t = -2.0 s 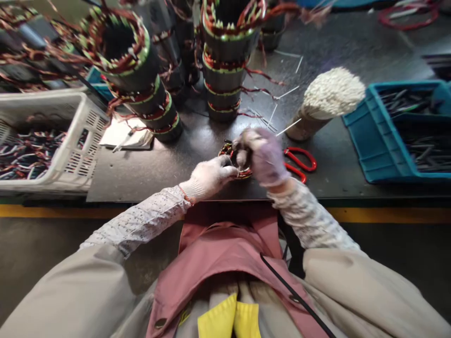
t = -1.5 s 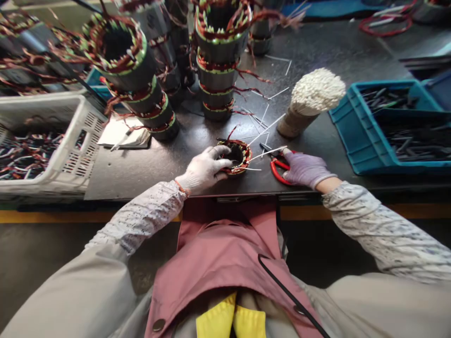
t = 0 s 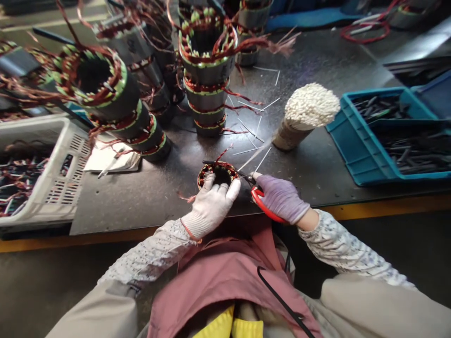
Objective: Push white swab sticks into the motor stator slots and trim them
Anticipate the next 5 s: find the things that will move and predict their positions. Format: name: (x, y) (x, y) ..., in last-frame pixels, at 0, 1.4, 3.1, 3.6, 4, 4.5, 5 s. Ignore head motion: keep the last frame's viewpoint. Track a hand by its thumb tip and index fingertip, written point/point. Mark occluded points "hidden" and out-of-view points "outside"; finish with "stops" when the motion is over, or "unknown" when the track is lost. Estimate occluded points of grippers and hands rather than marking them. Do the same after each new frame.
red-handled scissors: (259, 194) (276, 171) (278, 176) stops
copper-wound motor stator: (218, 181) hidden (184, 138) stops
copper-wound motor stator: (207, 49) (231, 88) (228, 178) (224, 174) (225, 178) (231, 179) (231, 178)
left hand: (227, 194)/(238, 180) (242, 162)/(261, 119) (225, 198)/(227, 192) (222, 195)/(221, 185) (221, 197)/(229, 189) (230, 197)/(237, 179) (231, 196)/(237, 178)
right hand: (254, 189)/(251, 174) (282, 186)/(287, 167) unknown

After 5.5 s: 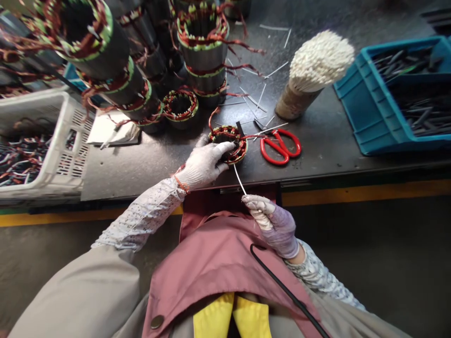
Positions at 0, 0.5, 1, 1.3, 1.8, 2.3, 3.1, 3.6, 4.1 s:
copper-wound motor stator: (228, 146) (227, 144) (228, 146) (226, 141) (228, 140) (223, 153) (234, 151) (238, 149) (236, 148)
white swab stick: (240, 180) (240, 181) (236, 176) (234, 166) (242, 167) (280, 146) stops
white swab stick: hidden hidden hidden hidden hidden hidden (257, 177) (246, 185) (243, 181)
left hand: (226, 164)/(234, 145) (226, 164)/(233, 146) (228, 156)/(231, 141) (230, 156)/(235, 157) (233, 160)/(236, 156) (213, 170)/(226, 162) (226, 168)/(236, 162) (232, 169)/(242, 157) (237, 164)/(242, 156)
right hand: (253, 211)/(247, 204) (256, 215)/(251, 208) (238, 174)/(235, 171) (232, 162)/(233, 165) (243, 177)/(245, 182) (249, 113)/(254, 117) (279, 207)/(283, 206) (259, 212)/(256, 210) (245, 181)/(242, 178)

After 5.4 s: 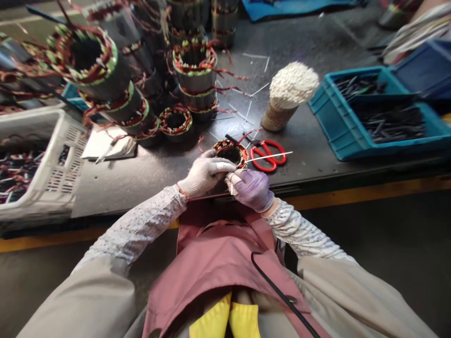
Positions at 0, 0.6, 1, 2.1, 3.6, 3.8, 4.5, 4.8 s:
copper-wound motor stator: (230, 157) (228, 159) (222, 163) (223, 154) (220, 153) (221, 153) (220, 160) (222, 159)
white swab stick: (232, 183) (243, 157) (252, 136) stops
white swab stick: hidden hidden hidden (245, 170) (230, 181) (230, 177) (235, 184) (238, 187)
left hand: (228, 171)/(234, 173) (229, 178)/(233, 181) (207, 172)/(216, 174) (220, 174)/(226, 165) (228, 167)/(233, 165) (227, 168)/(232, 166) (226, 178)/(229, 173) (214, 182)/(215, 155)
right hand: (227, 181)/(227, 178) (228, 157)/(232, 177) (274, 103)/(283, 94) (267, 194)/(266, 195) (229, 175)/(228, 177) (227, 169)/(229, 173) (226, 133)/(227, 147) (272, 153)/(270, 149)

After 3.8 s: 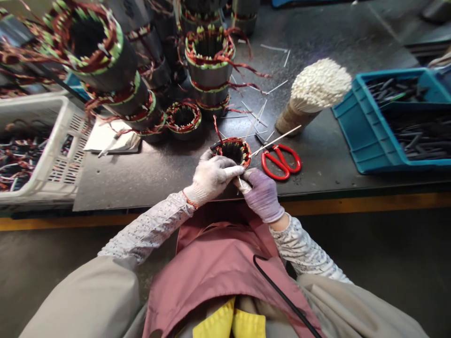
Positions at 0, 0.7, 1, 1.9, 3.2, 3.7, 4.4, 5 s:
red-handled scissors: (278, 160) (278, 160) (278, 160) (265, 200) (282, 190) (282, 160) (274, 169) (254, 189)
copper-wound motor stator: (232, 156) (230, 165) (233, 165) (235, 166) (224, 159) (213, 154) (215, 157) (217, 159)
white swab stick: (240, 183) (246, 192) (249, 196) (249, 196) hidden hidden hidden hidden
left hand: (238, 173)/(243, 171) (235, 185)/(238, 179) (222, 189)/(226, 159) (232, 184)/(235, 173) (227, 178)/(241, 166) (229, 172)/(227, 165) (226, 178)/(226, 160) (230, 179)/(228, 166)
right hand: (237, 175)/(239, 178) (242, 138)/(242, 154) (289, 161)/(286, 155) (259, 198)/(257, 181) (273, 183)/(267, 167) (232, 168)/(227, 159) (279, 176)/(280, 160) (251, 188)/(254, 170)

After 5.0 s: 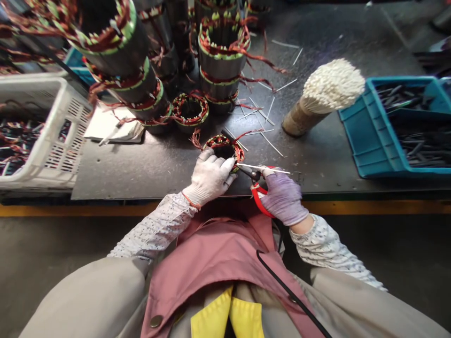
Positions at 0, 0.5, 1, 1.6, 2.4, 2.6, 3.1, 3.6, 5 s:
red-handled scissors: (259, 186) (262, 188) (287, 170) (296, 170) stops
copper-wound motor stator: (223, 154) (223, 152) (189, 87) hidden hidden (187, 95) stops
copper-wound motor stator: (223, 47) (223, 47) (223, 47) (223, 47) (304, 80) (249, 152) (229, 164) (233, 163) (232, 157)
left hand: (235, 175)/(233, 162) (232, 177)/(235, 159) (203, 111)/(201, 86) (251, 44)/(236, 50) (282, 142)/(309, 95) (243, 183)/(256, 159) (211, 178)/(224, 174) (227, 182)/(238, 171) (228, 178)/(233, 170)
right hand: (255, 184)/(259, 167) (262, 184)/(260, 171) (283, 168)/(287, 156) unknown

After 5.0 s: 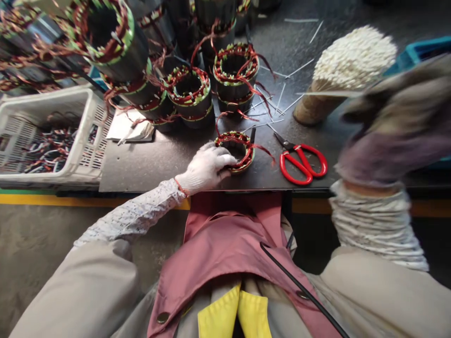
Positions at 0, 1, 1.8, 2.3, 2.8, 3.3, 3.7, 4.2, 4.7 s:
copper-wound motor stator: (235, 152) (240, 149) (240, 147) (239, 146) (237, 146) (241, 150) (239, 146) (238, 149) (244, 155)
white swab stick: hidden (250, 186) (248, 181) (249, 177) (248, 173) (244, 179) (250, 177) (260, 174) (260, 174)
left hand: (230, 172)/(235, 164) (240, 167)/(246, 149) (240, 167)/(246, 147) (244, 162)/(248, 163) (242, 161)/(249, 162) (240, 170)/(249, 151) (225, 160)/(239, 156) (221, 162)/(234, 163) (233, 169)/(251, 170)

